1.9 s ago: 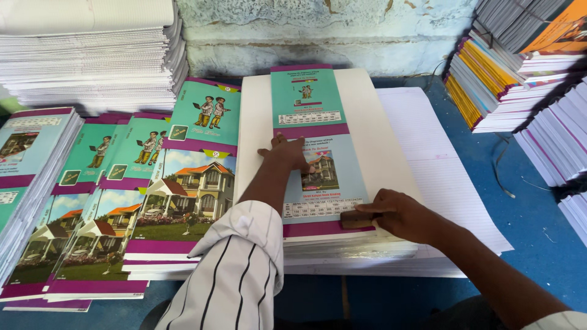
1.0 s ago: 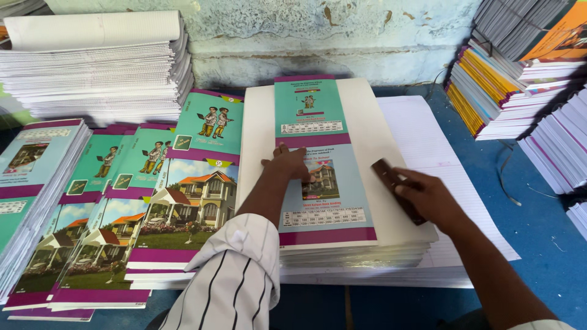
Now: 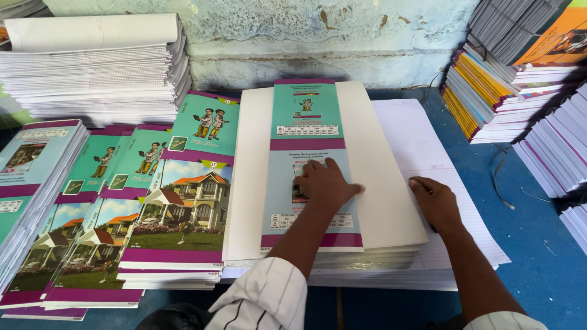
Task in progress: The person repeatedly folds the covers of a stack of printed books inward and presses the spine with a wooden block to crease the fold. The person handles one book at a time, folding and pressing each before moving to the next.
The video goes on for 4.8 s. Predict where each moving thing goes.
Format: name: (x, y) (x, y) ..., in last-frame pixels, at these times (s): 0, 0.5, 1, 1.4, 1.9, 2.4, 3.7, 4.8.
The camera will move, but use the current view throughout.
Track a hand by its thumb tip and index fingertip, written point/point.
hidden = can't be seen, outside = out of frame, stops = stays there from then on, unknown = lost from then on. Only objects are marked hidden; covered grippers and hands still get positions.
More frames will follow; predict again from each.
teal and purple printed book: (309, 159) (296, 155) (272, 133) (226, 140) (185, 164) (191, 174) stops
left hand: (359, 190)/(325, 165) (342, 178)/(323, 161) (292, 150)/(281, 152) (217, 129)/(210, 133) (137, 157)/(140, 156) (145, 181)/(142, 171) (263, 204)/(237, 181) (253, 194)/(242, 183)
right hand: (412, 184)/(412, 180) (398, 186)/(399, 191) (398, 185)/(400, 187) (398, 187)/(402, 186) (398, 187)/(401, 187) (397, 188)/(403, 188) (402, 183)/(407, 174) (408, 195)/(413, 183)

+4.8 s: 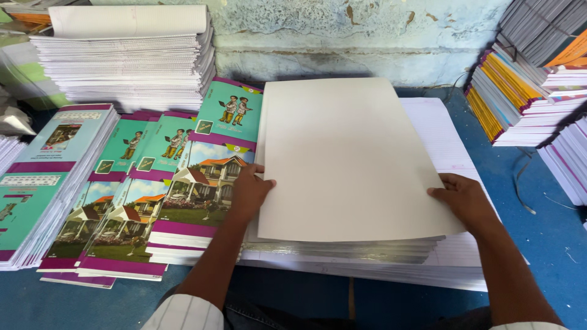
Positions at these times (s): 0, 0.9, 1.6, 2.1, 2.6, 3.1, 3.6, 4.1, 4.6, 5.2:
teal and purple book cover with white inside: (347, 156) (376, 161) (364, 160) (364, 156) (347, 143) (338, 142) (334, 144) stops
left hand: (274, 183)/(264, 172) (303, 188)/(288, 181) (314, 184)/(322, 176) (321, 167)/(315, 170) (315, 146)/(314, 164) (308, 152)/(312, 158) (300, 151)/(306, 158) (301, 158)/(294, 160) (297, 162)/(285, 155) (293, 162)/(286, 157)
right hand: (429, 191)/(435, 180) (476, 164)/(462, 159) (412, 160)/(420, 137) (350, 171)/(363, 141) (321, 176)/(323, 150) (330, 150)/(333, 134) (333, 140)/(341, 120) (333, 149)/(340, 126) (329, 152)/(337, 127) (326, 153)/(335, 129)

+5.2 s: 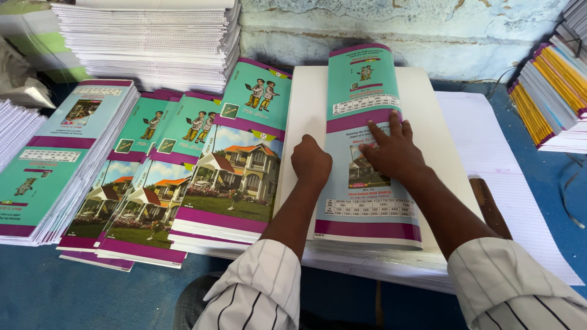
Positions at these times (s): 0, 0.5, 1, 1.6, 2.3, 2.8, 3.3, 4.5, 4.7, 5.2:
dark brown wooden block: (489, 206) (489, 206) (489, 206) (489, 206) (489, 206) (489, 206) (489, 206) (441, 138) (411, 149) (407, 163)
left hand: (321, 155)/(314, 150) (331, 152)/(329, 145) (347, 168)/(339, 152) (347, 171)/(347, 139) (349, 171)/(343, 150) (355, 176)/(343, 154) (354, 177)/(344, 152) (354, 177)/(346, 147) stops
right hand: (360, 149)/(370, 123) (359, 150)/(369, 126) (362, 147)/(371, 128) (369, 147)/(387, 113) (368, 148)/(386, 122) (409, 131)/(407, 129) (490, 179)/(501, 172) (451, 152)/(438, 129) (418, 161)/(406, 142) (414, 172)/(404, 154)

